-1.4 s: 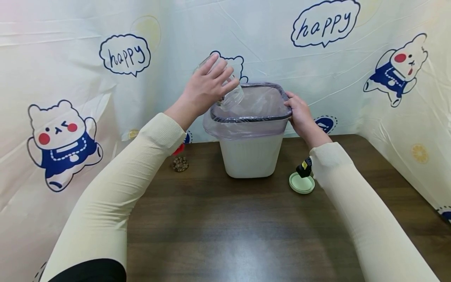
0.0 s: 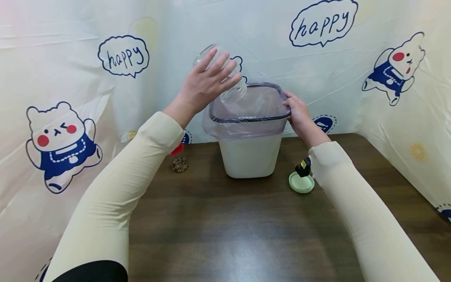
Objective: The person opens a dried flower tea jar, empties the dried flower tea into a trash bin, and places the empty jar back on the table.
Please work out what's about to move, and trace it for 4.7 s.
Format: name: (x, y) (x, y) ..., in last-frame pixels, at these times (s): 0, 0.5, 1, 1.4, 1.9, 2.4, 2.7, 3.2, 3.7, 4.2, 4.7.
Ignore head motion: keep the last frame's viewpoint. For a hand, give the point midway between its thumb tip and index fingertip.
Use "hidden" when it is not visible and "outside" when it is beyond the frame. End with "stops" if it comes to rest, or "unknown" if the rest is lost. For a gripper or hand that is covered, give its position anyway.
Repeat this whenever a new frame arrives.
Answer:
clear glass jar: (221, 74) (221, 80) (217, 82) (214, 80) (204, 86) (194, 98) (193, 112) (193, 133) (189, 141) (188, 152) (191, 161)
left hand: (223, 72) (221, 76) (212, 77) (205, 79) (195, 83) (188, 102) (188, 116) (188, 135) (185, 142) (183, 151) (184, 157)

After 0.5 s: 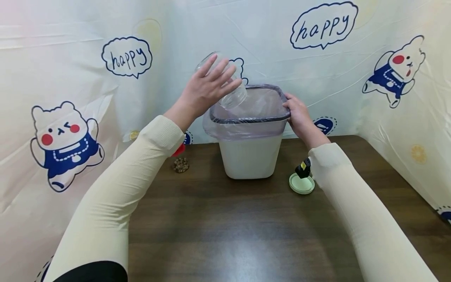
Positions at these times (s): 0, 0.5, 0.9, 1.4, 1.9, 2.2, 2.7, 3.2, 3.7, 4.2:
clear glass jar: (223, 81) (219, 83) (215, 81) (205, 86) (196, 98) (195, 112) (195, 133) (191, 141) (189, 151) (192, 161)
left hand: (223, 77) (214, 78) (207, 79) (197, 84) (190, 102) (190, 115) (190, 134) (186, 142) (184, 151) (185, 157)

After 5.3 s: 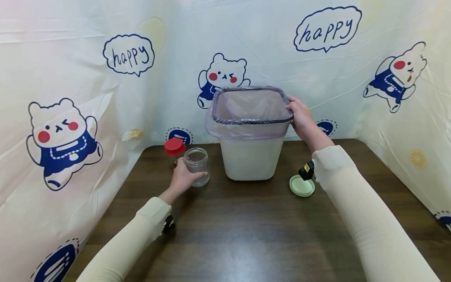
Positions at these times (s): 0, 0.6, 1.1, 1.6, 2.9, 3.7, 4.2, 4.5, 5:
red-lidded jar of dried flower tea: (176, 154) (176, 154) (176, 154) (176, 154) (176, 154) (178, 155) (178, 155) (178, 159) (177, 163)
left hand: (190, 164) (192, 162) (193, 158) (193, 157) (159, 154) (170, 156) (169, 156) (168, 159) (170, 166)
right hand: (281, 100) (282, 100) (281, 99) (281, 99) (281, 99) (281, 99) (282, 99) (285, 97) (292, 98)

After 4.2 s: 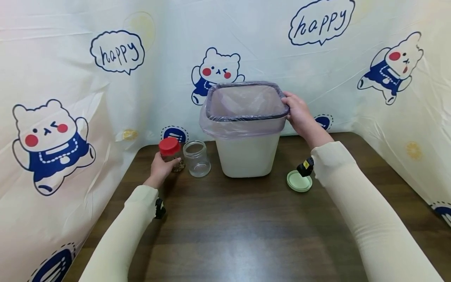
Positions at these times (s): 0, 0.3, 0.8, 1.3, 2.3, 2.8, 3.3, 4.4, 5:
red-lidded jar of dried flower tea: (172, 155) (172, 158) (172, 163) (176, 170) (197, 178) (208, 182) (216, 184) (232, 192) (237, 195)
left hand: (164, 156) (163, 159) (165, 166) (170, 172) (190, 181) (203, 183) (211, 184) (227, 195) (233, 196)
right hand: (276, 94) (279, 92) (287, 93) (290, 97) (289, 114) (286, 126) (281, 135) (252, 161) (232, 178)

